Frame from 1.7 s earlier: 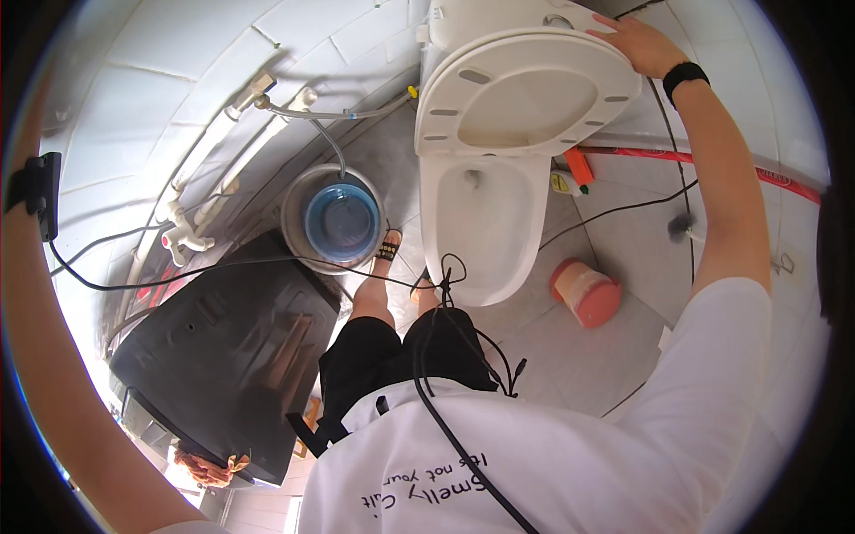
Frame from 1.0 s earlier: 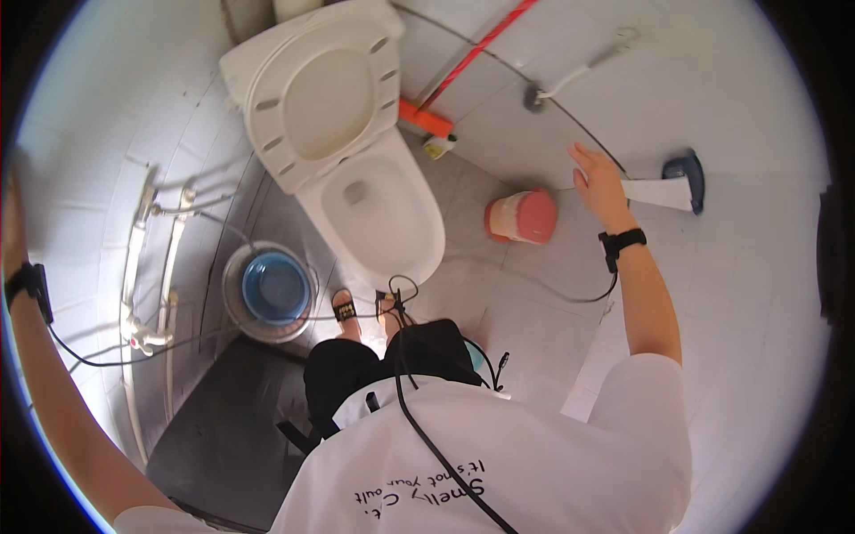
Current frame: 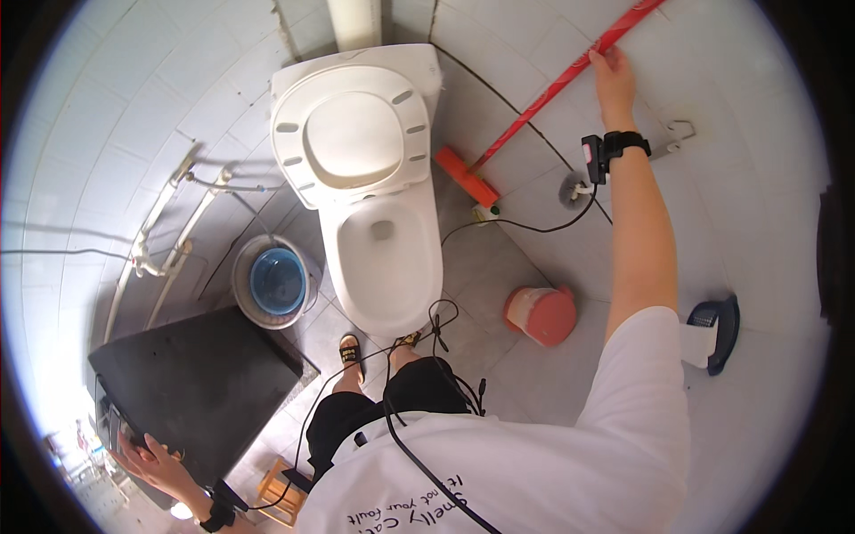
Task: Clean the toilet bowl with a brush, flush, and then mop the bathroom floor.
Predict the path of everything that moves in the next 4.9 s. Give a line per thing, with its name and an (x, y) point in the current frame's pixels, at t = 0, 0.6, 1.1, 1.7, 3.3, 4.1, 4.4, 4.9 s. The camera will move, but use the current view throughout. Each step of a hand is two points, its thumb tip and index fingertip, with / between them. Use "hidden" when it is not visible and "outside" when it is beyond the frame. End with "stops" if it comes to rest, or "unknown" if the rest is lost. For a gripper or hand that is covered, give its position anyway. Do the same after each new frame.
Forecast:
red-handled floor brush with orange head: (541, 101) (558, 154) (597, 175) (587, 170) (631, 277) (504, 427) (476, 397) (412, 351)
left hand: (138, 433)/(116, 427) (160, 445)/(136, 437) (174, 429)/(151, 421) (190, 437)/(167, 434) (246, 371)/(229, 348) (503, 409)/(516, 409) (477, 389)/(481, 392) (421, 352)/(422, 351)
right hand: (592, 51)/(608, 46) (615, 55)/(619, 60) (637, 75)/(640, 82) (624, 78)/(623, 94) (705, 254)/(691, 256) (546, 513)/(546, 507) (519, 529)/(522, 527) (423, 459)/(420, 458)

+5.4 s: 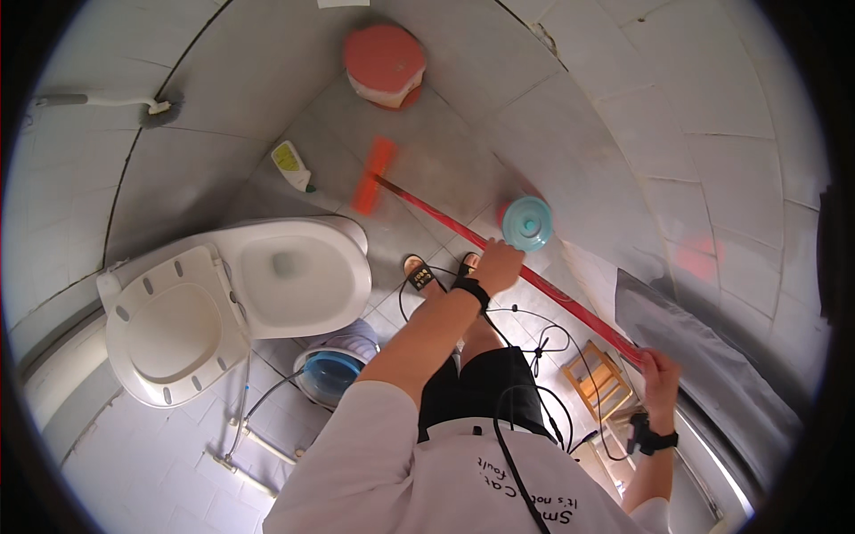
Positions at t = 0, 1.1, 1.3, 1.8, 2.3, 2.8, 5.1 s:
red-handled floor brush with orange head: (481, 242) (473, 314) (458, 321) (544, 431) (510, 396) (497, 303) (555, 171)
white cleaner bottle with yellow label: (290, 164) (290, 164) (290, 164) (290, 164) (290, 164) (290, 164) (342, 158)
green bottle cap: (310, 188) (310, 188) (310, 188) (310, 188) (310, 188) (310, 188) (366, 167)
left hand: (511, 262)/(513, 262) (477, 345)/(473, 342) (451, 312)/(448, 309) (533, 417)/(533, 417) (500, 377)/(500, 377) (484, 291)/(499, 286) (340, 160)/(356, 164)
right hand: (645, 352)/(639, 354) (545, 458)/(542, 453) (506, 426)/(507, 420) (565, 527)/(562, 525) (537, 490)/(530, 488) (575, 411)/(571, 407) (753, 163)/(758, 156)

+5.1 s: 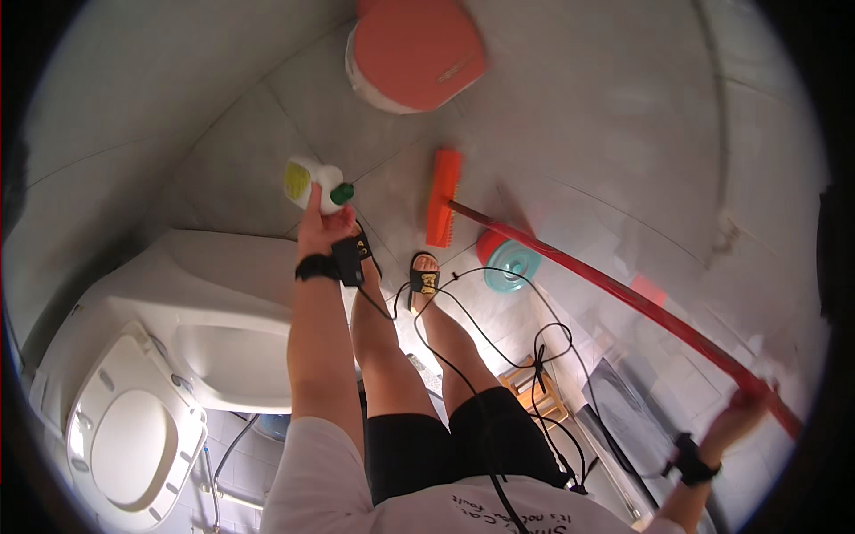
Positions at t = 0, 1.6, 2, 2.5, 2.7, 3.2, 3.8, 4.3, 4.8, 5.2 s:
red-handled floor brush with orange head: (594, 278) (656, 262) stops
white cleaner bottle with yellow label: (313, 184) (469, 355) (462, 358) (446, 365) (371, 327) (327, 278) (320, 307) (330, 317) (400, 312) (424, 312)
green bottle cap: (342, 194) (573, 425) (577, 397) (609, 406) (672, 334) (633, 355) (613, 349) (567, 349) (531, 380) (581, 353)
left hand: (306, 180)/(328, 185) (445, 360)/(402, 342) (442, 389)/(414, 362) (443, 404)/(411, 372) (379, 349)/(358, 335) (311, 267)/(318, 262) (312, 306)/(312, 311) (337, 335)/(325, 334) (404, 361)/(375, 347) (422, 362)/(387, 341)
right hand: (760, 382)/(766, 370) (577, 437)/(575, 413) (617, 388)/(619, 320) (570, 382)/(563, 346) (666, 289)/(662, 257) (612, 343)/(617, 306) (589, 337)/(593, 302) (547, 330)/(546, 282) (517, 347)/(499, 291) (559, 322)/(553, 271)

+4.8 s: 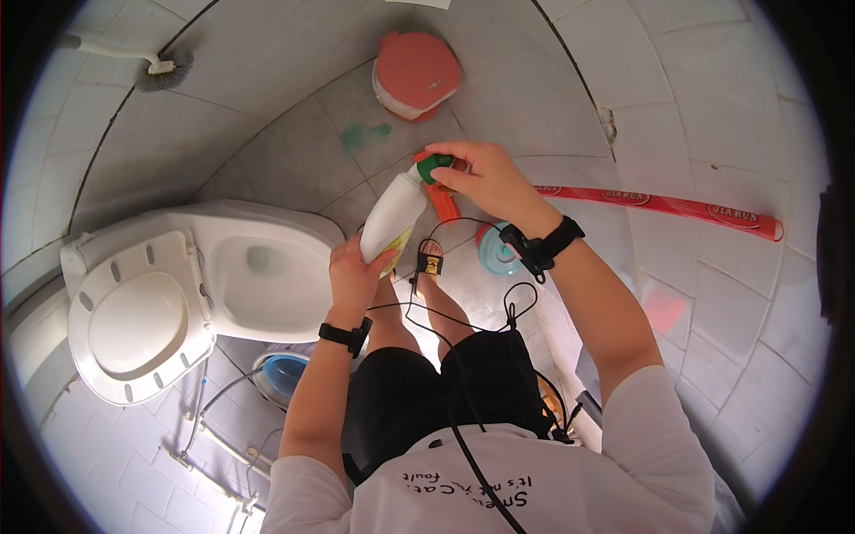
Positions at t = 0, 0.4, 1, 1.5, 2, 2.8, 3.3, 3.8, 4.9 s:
red-handled floor brush with orange head: (601, 195) (601, 195) (601, 195) (601, 195) (601, 195) (601, 195) (601, 195) (601, 195) (483, 238)
white cleaner bottle with yellow label: (391, 219) (408, 221) (425, 230) (432, 235) (437, 211) (415, 47) (413, 56) stops
green bottle cap: (433, 167) (471, 163) (497, 206) (504, 224) (483, 214) (428, 39) (430, 30) stops
left hand: (388, 249)/(369, 235) (401, 252)/(377, 228) (415, 255)/(397, 228) (416, 252)/(406, 223) (405, 223)/(402, 193) (340, 278)/(328, 261) (351, 285)/(340, 266) (341, 346)/(327, 339) (307, 402)/(302, 406)
right hand: (437, 173)/(430, 151) (467, 168)/(466, 148) (494, 194)/(486, 207) (496, 226)/(487, 202) (480, 208)/(486, 219) (450, 28)/(443, 43) (476, 18)/(464, 37) (545, 140)/(558, 113) (580, 283)/(585, 277)

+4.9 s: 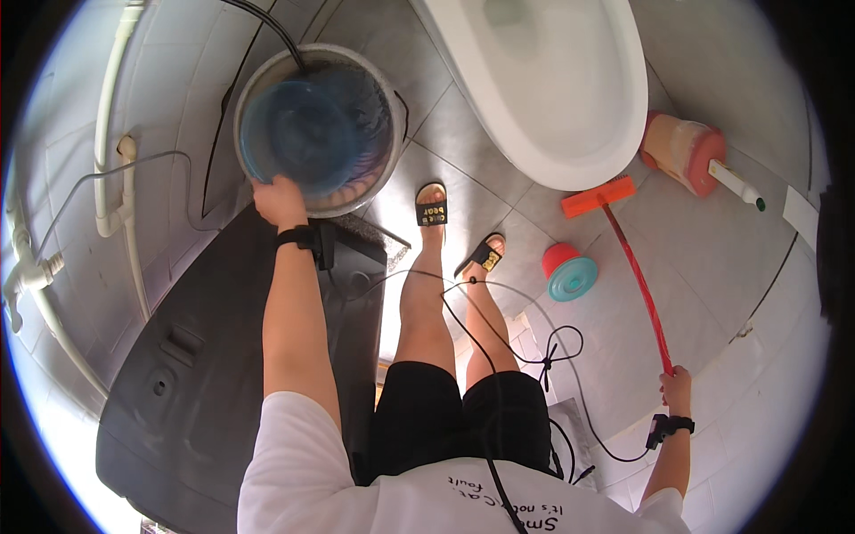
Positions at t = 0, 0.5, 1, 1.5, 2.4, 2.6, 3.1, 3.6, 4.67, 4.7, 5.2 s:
red-handled floor brush with orange head: (639, 280) (628, 287) (580, 289) (548, 302) (548, 240) (552, 233) (548, 221) (551, 196) (516, 211) (512, 222) (535, 172)
translucent blue plastic basin: (301, 138) (307, 145) (408, 214) (494, 203) (518, 235) (530, 231) (608, 201) (659, 75) (669, 9) (671, 12) (691, 33)
left hand: (275, 174)/(255, 169) (298, 192)/(298, 187) (387, 263)/(366, 238) (473, 210)/(468, 211) (479, 246)/(478, 247) (498, 241)/(495, 241) (583, 219)/(579, 208) (688, 83)/(674, 72) (709, 28)/(694, 16) (710, 29)/(696, 17) (735, 62)/(723, 46)
right hand: (667, 373)/(666, 372) (649, 381)/(648, 379) (613, 385)/(615, 384) (596, 391)/(601, 385) (587, 333)/(598, 318) (593, 323)/(605, 307) (595, 328)/(603, 315) (621, 290)/(627, 278) (579, 321)/(577, 325) (572, 338)/(569, 343) (596, 264)/(591, 268)

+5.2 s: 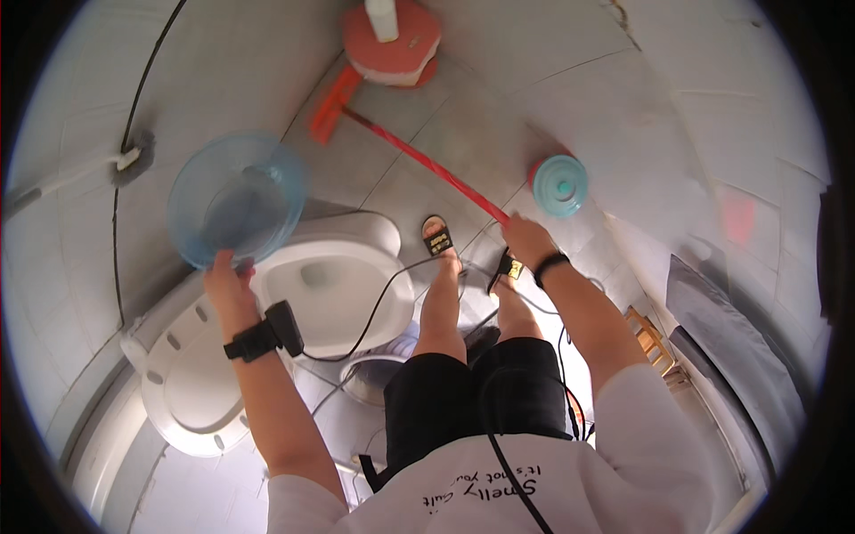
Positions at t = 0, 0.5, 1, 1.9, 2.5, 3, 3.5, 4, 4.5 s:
red-handled floor brush with orange head: (454, 183) (527, 204) (537, 244) (474, 189) (510, 207) (459, 179) (530, 178) (553, 194) (576, 176)
translucent blue plastic basin: (236, 200) (272, 211) (221, 181) (163, 241) (213, 223) (214, 212) (259, 193) (300, 180) (344, 187)
left hand: (225, 245)/(224, 243) (260, 261)/(258, 254) (212, 211)/(182, 211) (170, 285)/(157, 283) (220, 282)/(201, 271) (217, 271)/(204, 258) (250, 256)/(227, 243) (287, 243)/(260, 225) (330, 238)/(314, 225)
right hand: (507, 226)/(515, 225) (579, 280)/(588, 283) (605, 308)/(615, 306) (569, 235)/(584, 229) (598, 278)/(611, 275) (529, 231)/(539, 230) (590, 249)/(601, 252) (591, 243)/(603, 247) (628, 229)/(643, 231)

